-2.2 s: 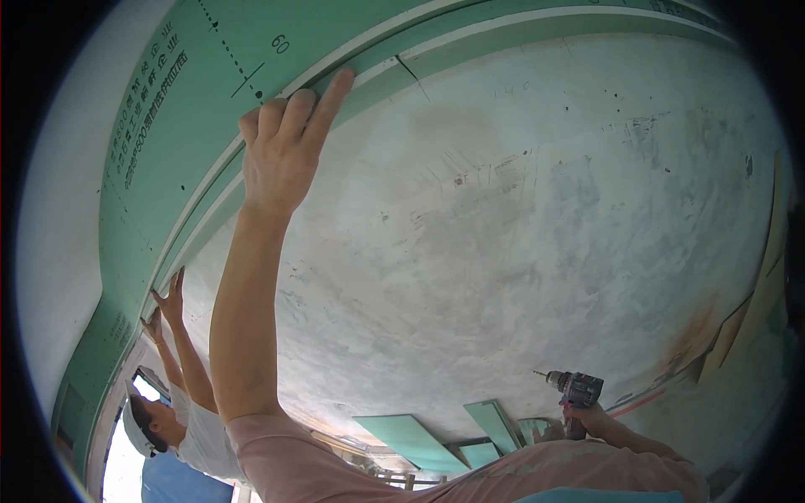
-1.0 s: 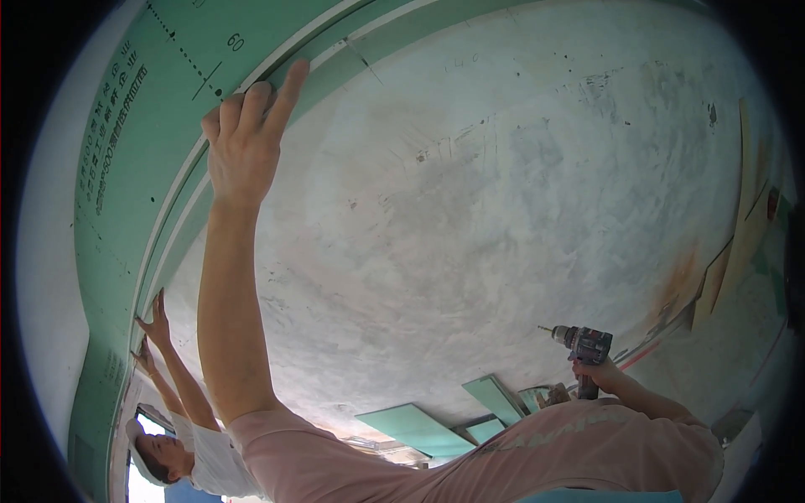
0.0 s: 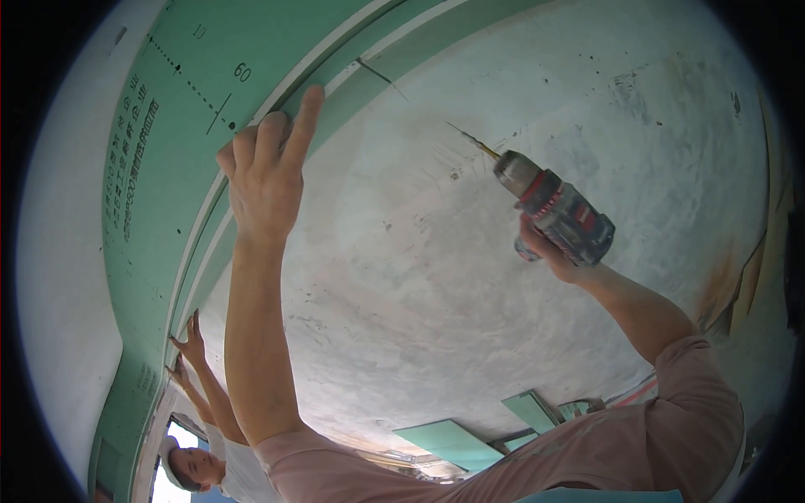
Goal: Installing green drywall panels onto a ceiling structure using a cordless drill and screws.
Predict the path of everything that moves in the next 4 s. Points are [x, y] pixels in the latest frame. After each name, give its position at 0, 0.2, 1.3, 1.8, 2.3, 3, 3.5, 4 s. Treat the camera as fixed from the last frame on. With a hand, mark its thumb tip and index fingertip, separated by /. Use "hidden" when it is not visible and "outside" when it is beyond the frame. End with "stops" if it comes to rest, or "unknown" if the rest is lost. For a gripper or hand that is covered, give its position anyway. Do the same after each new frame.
cordless drill: [562, 216] [519, 198] [504, 200] [460, 187] [441, 191] [443, 188] [433, 188] [422, 182]
small drywall screw: [453, 126] [406, 101] [427, 101] [364, 83] [339, 84] stops
left hand: [296, 141]/[314, 94] [283, 141]/[318, 94] [288, 136]/[307, 86] [295, 139]/[303, 91] [295, 141]/[301, 93] [296, 139]/[301, 93] [297, 144]/[302, 98] [297, 144]/[298, 100]
right hand: [521, 236]/[519, 220] [478, 215]/[478, 206] [470, 215]/[474, 205] [424, 208]/[428, 194] [402, 214]/[402, 201] [398, 212]/[397, 198] [418, 193]/[417, 182] [410, 183]/[411, 155]

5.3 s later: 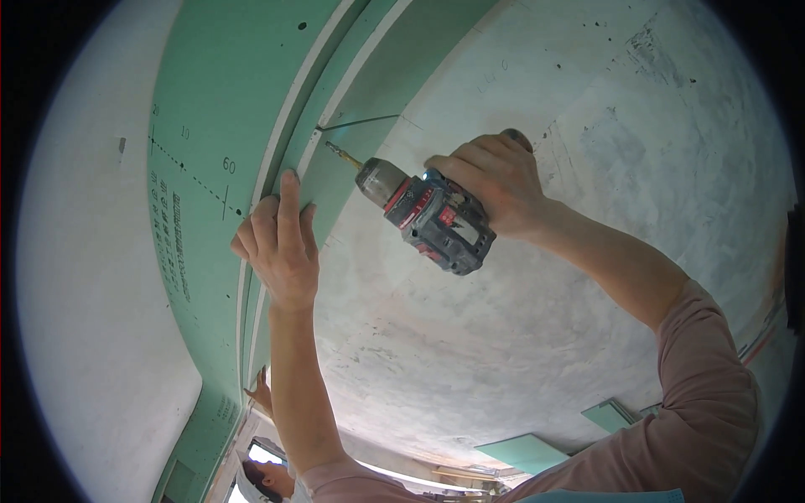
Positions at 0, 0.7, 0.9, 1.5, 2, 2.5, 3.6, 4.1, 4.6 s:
cordless drill: [436, 219] [638, 323] [679, 309] [688, 333] [634, 393] [659, 362] [542, 410] [574, 349] [503, 398]
small drywall screw: hidden hidden hidden hidden hidden hidden hidden [523, 335] [463, 370]
left hand: [311, 208]/[289, 175] [289, 266]/[265, 261] [361, 329]/[350, 330] [577, 462]/[580, 458] [551, 394]/[555, 394] [584, 369]/[590, 372] [474, 394]/[484, 398] [290, 388]/[298, 383] [243, 368]/[246, 362]
right hand: [449, 189]/[443, 171] [621, 318]/[618, 301] [658, 320]/[656, 312] [676, 364]/[676, 362] [622, 421]/[622, 417] [655, 390]/[656, 386] [532, 429]/[539, 426] [570, 374]/[573, 371] [499, 411]/[503, 408]

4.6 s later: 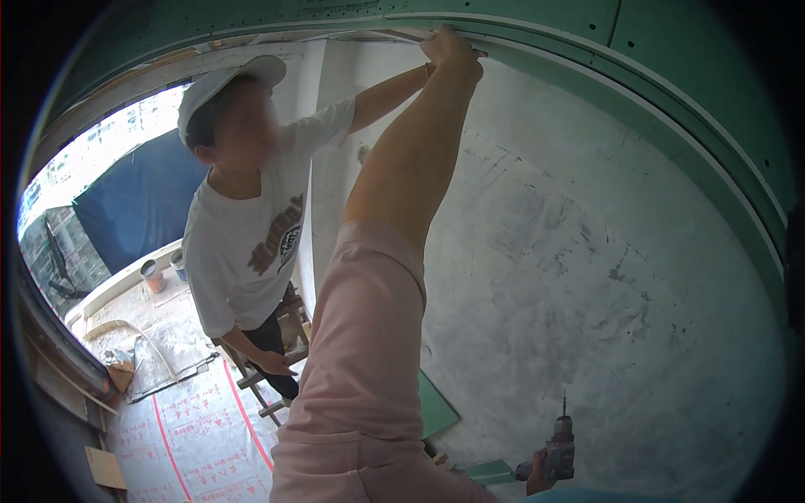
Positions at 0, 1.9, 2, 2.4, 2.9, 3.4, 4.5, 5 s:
cordless drill: [560, 455] [440, 117] [440, 116] [446, 115] [445, 115] [445, 113] [443, 105] [442, 98]
small drywall screw: [565, 391] [451, 36] [450, 35] [455, 36] [455, 37] [454, 35] hidden [451, 31]
left hand: [448, 29]/[451, 31] [421, 121]/[424, 126] [421, 121]/[423, 126] [428, 118]/[430, 123] [431, 118]/[430, 124] [434, 113]/[432, 123] [429, 105]/[433, 111] [424, 99]/[433, 107]
right hand: [543, 456]/[545, 455] [470, 146]/[468, 107] [470, 146]/[468, 106] [475, 142]/[473, 105] [468, 141]/[473, 107] [473, 137]/[474, 106] [472, 129]/[475, 109] [472, 126]/[475, 102]

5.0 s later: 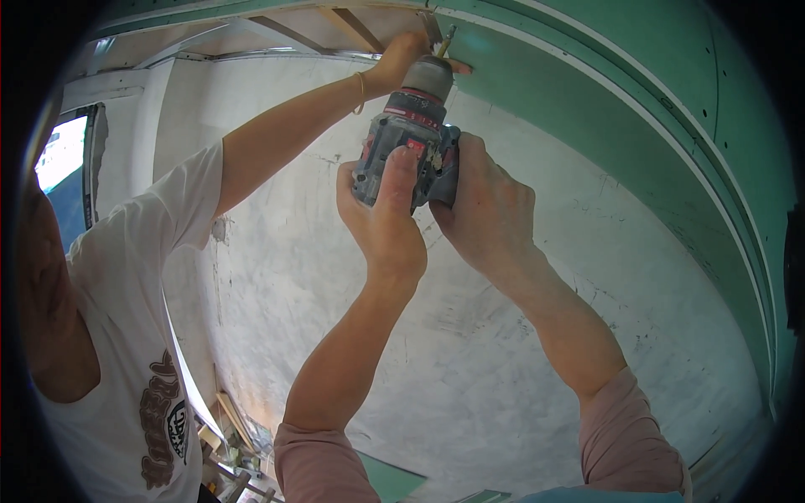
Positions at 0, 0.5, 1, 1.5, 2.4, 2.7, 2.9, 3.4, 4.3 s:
cordless drill: [406, 146] [403, 149] [406, 169] [495, 443] [536, 464] [568, 428] [617, 383] [660, 313] [659, 306]
small drywall screw: hidden hidden hidden hidden [521, 416] [577, 365] [640, 300] [691, 263] [691, 257]
left hand: [397, 151]/[389, 162] [389, 151]/[387, 156] [319, 230]/[354, 219] [418, 432]/[426, 433] [527, 400]/[522, 412] [584, 354]/[577, 366] [672, 326]/[670, 311] [730, 251]/[773, 250] [735, 248]/[771, 249]
right hand: [443, 192]/[462, 155] [451, 197]/[463, 155] [459, 223]/[472, 148] [485, 476]/[484, 449] [529, 483]/[526, 470] [560, 437]/[564, 425] [610, 382]/[610, 373] [658, 309]/[656, 296] [659, 300]/[657, 288]

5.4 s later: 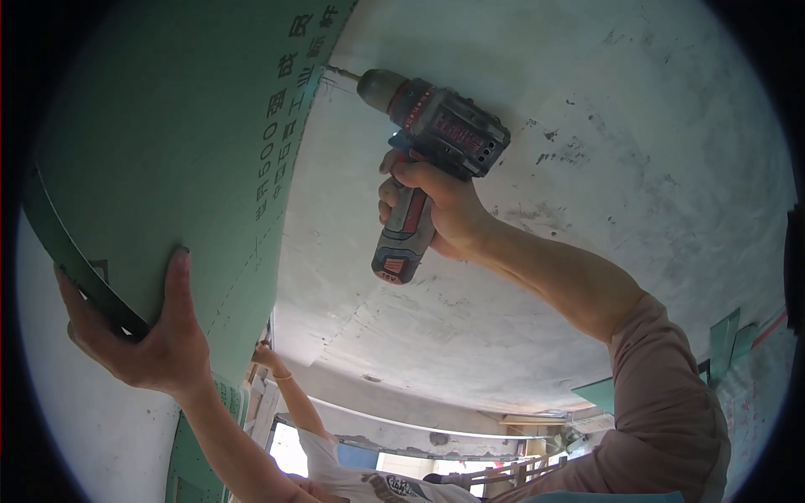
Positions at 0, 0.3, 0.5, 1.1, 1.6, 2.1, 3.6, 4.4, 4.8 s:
cordless drill: [440, 128] [434, 133] [432, 127] [464, 162] [623, 373] [647, 414] [602, 374] [338, 328] [327, 322]
small drywall screw: hidden hidden hidden hidden hidden hidden [541, 361] [281, 313] [275, 309]
left hand: [163, 255]/[73, 256] [165, 258]/[68, 264] [164, 258]/[72, 263] [172, 255]/[64, 262] [455, 388]/[452, 364] [571, 418]/[576, 417] [527, 388]/[540, 385] [333, 345]/[343, 326] [322, 335]/[331, 321]
right hand: [396, 171]/[389, 170] [389, 176]/[382, 170] [384, 172]/[377, 166] [430, 221]/[411, 200] [601, 402]/[598, 385] [629, 443]/[629, 430] [589, 405]/[590, 389] [360, 315]/[329, 311] [348, 312]/[319, 305]

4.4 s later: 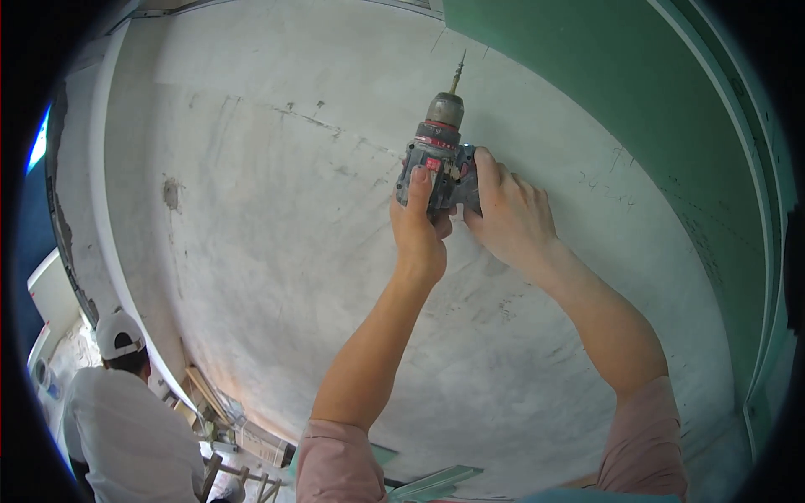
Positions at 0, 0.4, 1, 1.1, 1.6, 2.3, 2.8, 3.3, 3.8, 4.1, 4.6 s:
cordless drill: [435, 166] [430, 138] [428, 129] [430, 130] [431, 118] [431, 115] [432, 113] [424, 290] [458, 427] [483, 403] [383, 128]
small drywall screw: [464, 55] [462, 42] [463, 38] [465, 37] [467, 34] hidden hidden hidden hidden hidden hidden
small drywall screw: hidden hidden hidden hidden hidden hidden hidden hidden hidden [476, 309] outside
left hand: [416, 167]/[440, 175] [413, 133]/[431, 146] [412, 118]/[433, 140] [412, 116]/[436, 142] [415, 108]/[439, 128] [415, 106]/[439, 129] [414, 102]/[440, 129] [350, 340]/[357, 345] [406, 407]/[407, 412] [404, 391]/[415, 402] [328, 149]/[383, 173]
right hand: [477, 208]/[482, 157] [468, 184]/[477, 132] [464, 173]/[476, 131] [465, 173]/[477, 136] [458, 160]/[481, 129] [456, 159]/[480, 130] [457, 158]/[482, 125] [434, 329]/[449, 278] [458, 462]/[452, 454] [496, 422]/[502, 384] [462, 185]/[475, 110]

